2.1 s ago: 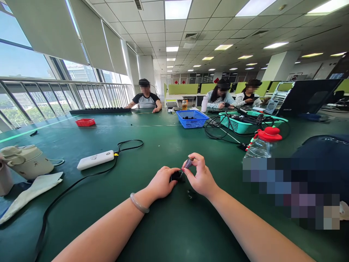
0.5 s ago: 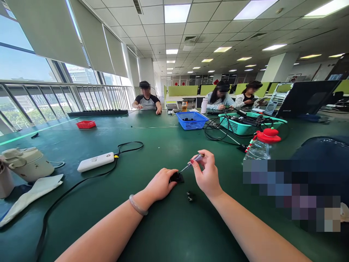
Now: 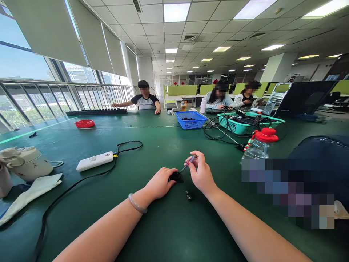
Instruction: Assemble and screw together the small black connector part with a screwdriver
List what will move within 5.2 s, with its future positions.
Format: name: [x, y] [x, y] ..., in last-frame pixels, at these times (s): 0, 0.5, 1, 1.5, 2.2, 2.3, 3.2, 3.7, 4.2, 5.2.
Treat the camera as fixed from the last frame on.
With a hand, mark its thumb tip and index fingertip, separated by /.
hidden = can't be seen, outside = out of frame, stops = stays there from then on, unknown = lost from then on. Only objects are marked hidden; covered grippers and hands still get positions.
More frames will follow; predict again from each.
clear-handled screwdriver: [188, 163] [184, 165] [198, 163] [191, 177] [192, 174] stops
black connector housing: [176, 177] [177, 176] [176, 177] [175, 176] [177, 183] [177, 184] [178, 180] [142, 172] [101, 171] [98, 177]
small black insert with metal pins: [189, 195] [189, 195] [189, 195] [189, 195] [183, 188] [183, 189] [183, 180] hidden hidden hidden
left hand: [175, 182]/[178, 171] [174, 181]/[179, 172] [162, 174]/[171, 163] [170, 176]/[175, 171] [186, 196]/[184, 178] [187, 200]/[187, 179] [183, 183]/[180, 179] [146, 172]/[142, 173] [108, 167]/[101, 170] [91, 174]/[99, 169]
right hand: [190, 161]/[191, 155] [183, 167]/[181, 161] [199, 158]/[201, 150] [188, 165]/[187, 160] [190, 162]/[191, 158] [190, 162]/[191, 158] stops

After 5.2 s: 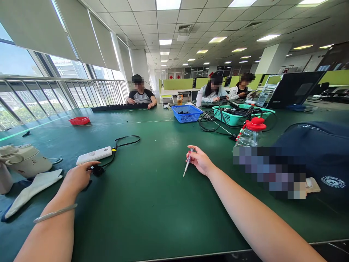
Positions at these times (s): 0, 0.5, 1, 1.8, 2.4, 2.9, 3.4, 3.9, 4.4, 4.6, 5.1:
clear-handled screwdriver: [188, 162] [187, 162] [187, 163] [187, 164] [187, 163] [187, 163] [187, 163] [187, 163] [188, 162] [188, 160] [185, 153]
black connector housing: [98, 170] [100, 170] [101, 171] [102, 171] [102, 174] [102, 174] [102, 174] [102, 172] [102, 173] [140, 163] [175, 170]

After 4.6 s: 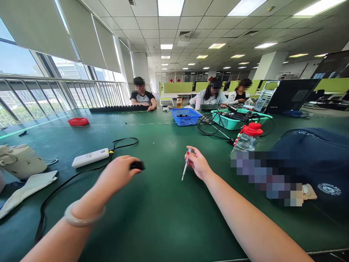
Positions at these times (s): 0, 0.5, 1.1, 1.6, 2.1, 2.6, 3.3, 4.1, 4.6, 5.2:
clear-handled screwdriver: [186, 164] [182, 157] [182, 157] [183, 156] [183, 156] [184, 156] [185, 155] [184, 157] [185, 159] [185, 156]
black connector housing: [137, 166] [172, 174] stops
left hand: [138, 170]/[139, 164] [175, 180]/[174, 168] [175, 180]/[174, 170] [171, 179]/[174, 170] stops
right hand: [185, 152]/[187, 148] [181, 154]/[184, 146] [182, 155]/[183, 147] [184, 152]/[185, 141] [183, 151]/[185, 142] [185, 151]/[187, 143] [184, 150]/[188, 144] [183, 152]/[188, 146] [185, 154]/[189, 148] [187, 152]/[189, 143]

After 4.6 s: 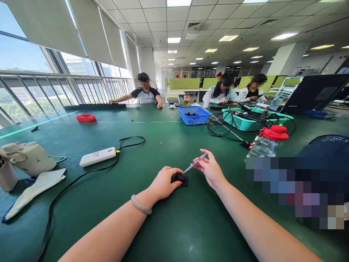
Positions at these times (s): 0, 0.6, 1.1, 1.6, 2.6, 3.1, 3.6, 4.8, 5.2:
clear-handled screwdriver: [196, 162] [197, 160] [198, 159] [198, 160] [197, 162] [196, 164] [196, 165] [189, 166] [194, 166]
right hand: [196, 157]/[200, 151] [199, 156]/[201, 146] [197, 156]/[200, 146] [198, 157]/[201, 147] [197, 155]/[201, 149] [196, 158]/[200, 153] [197, 160]/[201, 154] [188, 167]/[184, 157] [194, 166]/[193, 154]

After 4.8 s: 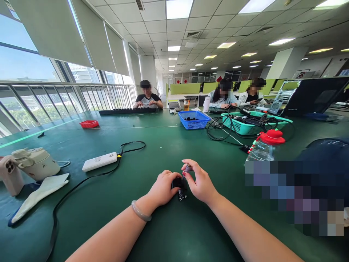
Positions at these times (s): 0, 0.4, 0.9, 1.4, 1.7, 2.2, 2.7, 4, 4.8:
clear-handled screwdriver: [187, 170] [191, 170] [189, 168] [190, 167] [192, 167] [189, 169] [179, 176] [187, 170] [188, 173]
left hand: [178, 188]/[181, 179] [178, 188]/[182, 179] [178, 188]/[181, 178] [178, 186]/[181, 177] [177, 184]/[180, 175] [177, 185]/[180, 177] [177, 181]/[178, 179] [178, 185]/[180, 176] [176, 181]/[184, 173]
right hand: [186, 171]/[182, 161] [191, 169]/[189, 158] [186, 169]/[187, 161] [186, 168]/[190, 161] [189, 166]/[193, 159] [185, 170]/[186, 162] [177, 178]/[173, 174] [186, 170]/[185, 166] [186, 173]/[183, 169]

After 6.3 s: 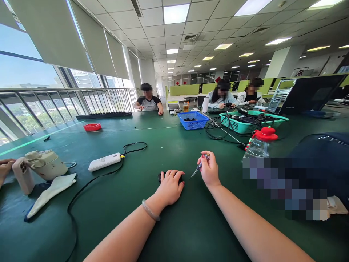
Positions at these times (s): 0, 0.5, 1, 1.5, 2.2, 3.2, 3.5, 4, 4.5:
clear-handled screwdriver: [200, 166] [199, 171] [198, 172] [198, 172] [197, 173] stops
black connector housing: [181, 179] [174, 181] [117, 178] [109, 178] stops
left hand: [182, 182]/[184, 176] [174, 185]/[178, 182] [120, 180]/[122, 174] [105, 185]/[107, 176] [101, 170]/[107, 163] unknown

